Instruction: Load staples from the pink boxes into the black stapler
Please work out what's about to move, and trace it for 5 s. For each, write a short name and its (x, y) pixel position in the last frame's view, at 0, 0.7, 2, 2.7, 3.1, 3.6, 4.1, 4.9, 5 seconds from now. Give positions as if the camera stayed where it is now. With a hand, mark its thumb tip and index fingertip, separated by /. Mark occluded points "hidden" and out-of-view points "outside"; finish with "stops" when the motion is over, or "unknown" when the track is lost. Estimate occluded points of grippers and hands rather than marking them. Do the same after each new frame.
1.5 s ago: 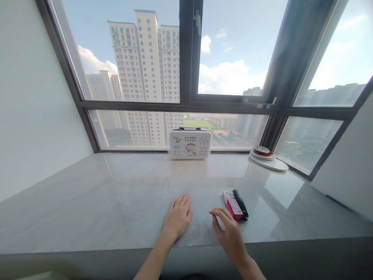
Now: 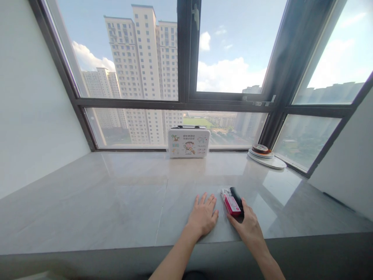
left hand: (219, 211)/(219, 199) (214, 212)/(213, 200) (225, 213)/(220, 197) (238, 216)/(230, 197) (239, 216)/(228, 193) (223, 208)/(214, 192) (187, 213)/(186, 198) stops
right hand: (231, 213)/(242, 198) (225, 215)/(228, 201) (230, 212)/(241, 194) (233, 215)/(242, 194) (232, 215)/(242, 194) (237, 214)/(249, 195) (200, 212)/(201, 197) stops

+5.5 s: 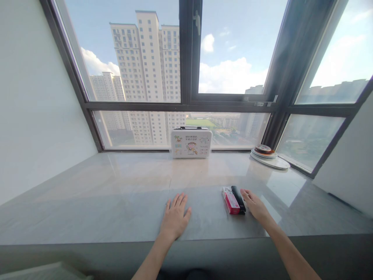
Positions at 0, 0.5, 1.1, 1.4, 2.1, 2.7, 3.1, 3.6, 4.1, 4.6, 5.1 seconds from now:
black stapler: (238, 200) (220, 199) (208, 202) (208, 202) (209, 201) (214, 200) (194, 201) (208, 203) stops
pink staple box: (233, 202) (213, 203) (195, 202) (181, 199) (161, 208) stops
pink staple box: hidden hidden hidden (181, 204) (171, 197) stops
pink staple box: hidden hidden hidden (193, 206) (193, 206) (198, 210) (197, 215) (197, 215) (203, 214) (193, 217) (193, 217)
small white patterned box: (227, 191) (210, 192) (194, 191) (194, 186) stops
left hand: (189, 209)/(189, 197) (195, 212)/(190, 197) (198, 209)/(194, 195) (183, 201)/(180, 197) (167, 211)/(162, 206) (201, 216)/(198, 205) (197, 228)/(199, 209) (192, 222)/(193, 211) (190, 223)/(191, 214) stops
right hand: (242, 191)/(239, 192) (220, 194)/(217, 200) (211, 197)/(209, 201) (211, 197)/(209, 202) (208, 200)/(211, 197) (216, 203)/(214, 198) (191, 201)/(193, 198) (230, 198)/(227, 202) (210, 210)/(212, 214) (194, 203)/(193, 205) (193, 203)/(193, 205)

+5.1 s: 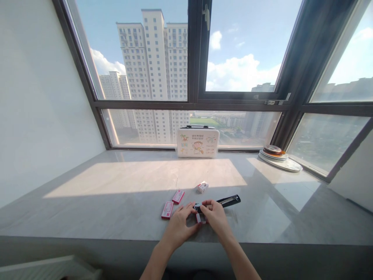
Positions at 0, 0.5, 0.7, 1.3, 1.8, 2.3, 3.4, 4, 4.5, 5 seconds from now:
black stapler: (217, 204) (219, 203) (217, 204) (216, 205) (216, 204) (204, 201) (209, 204) (226, 211) (224, 211) (172, 207)
pink staple box: (201, 218) (201, 218) (199, 217) (207, 217) (210, 218) (210, 218) (175, 209) hidden hidden hidden
small white patterned box: (202, 187) (202, 187) (202, 187) (202, 187) (202, 187) (202, 187) (202, 187) (202, 187) (201, 191) (168, 197)
left hand: (199, 225)/(199, 214) (199, 225)/(199, 214) (198, 224)/(199, 215) (199, 215)/(197, 224) (201, 213)/(204, 210) (203, 216)/(204, 215) (178, 212)/(178, 204) (198, 202)/(195, 183) (204, 200)/(205, 190) (167, 206)/(171, 196)
right hand: (202, 204)/(201, 205) (198, 206)/(197, 208) (202, 218)/(201, 218) (214, 211)/(221, 224) (236, 203)/(234, 199) (201, 203)/(204, 200) (209, 205)/(211, 202) (221, 204)/(225, 207) (223, 201)/(222, 211) (174, 202)/(170, 201)

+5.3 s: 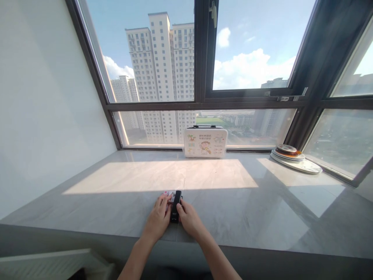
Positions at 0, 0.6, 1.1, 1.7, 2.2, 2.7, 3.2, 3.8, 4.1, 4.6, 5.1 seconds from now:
left hand: (169, 205)/(173, 197) (168, 205)/(172, 196) (168, 206)/(173, 197) (175, 211)/(179, 197) (211, 209)/(209, 196) stops
right hand: (176, 203)/(172, 203) (175, 203)/(171, 202) (175, 204)/(172, 204) (204, 200)/(201, 196) (217, 212)/(217, 199) unknown

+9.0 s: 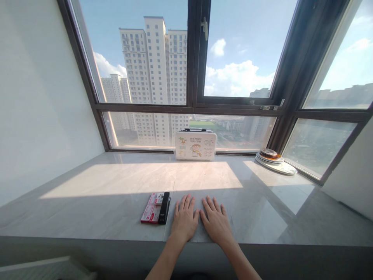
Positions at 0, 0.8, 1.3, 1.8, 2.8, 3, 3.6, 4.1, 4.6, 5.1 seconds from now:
black stapler: (165, 208) (165, 208) (165, 208) (165, 208) (165, 208) (165, 208) (165, 208) (165, 208) (192, 202) (195, 194)

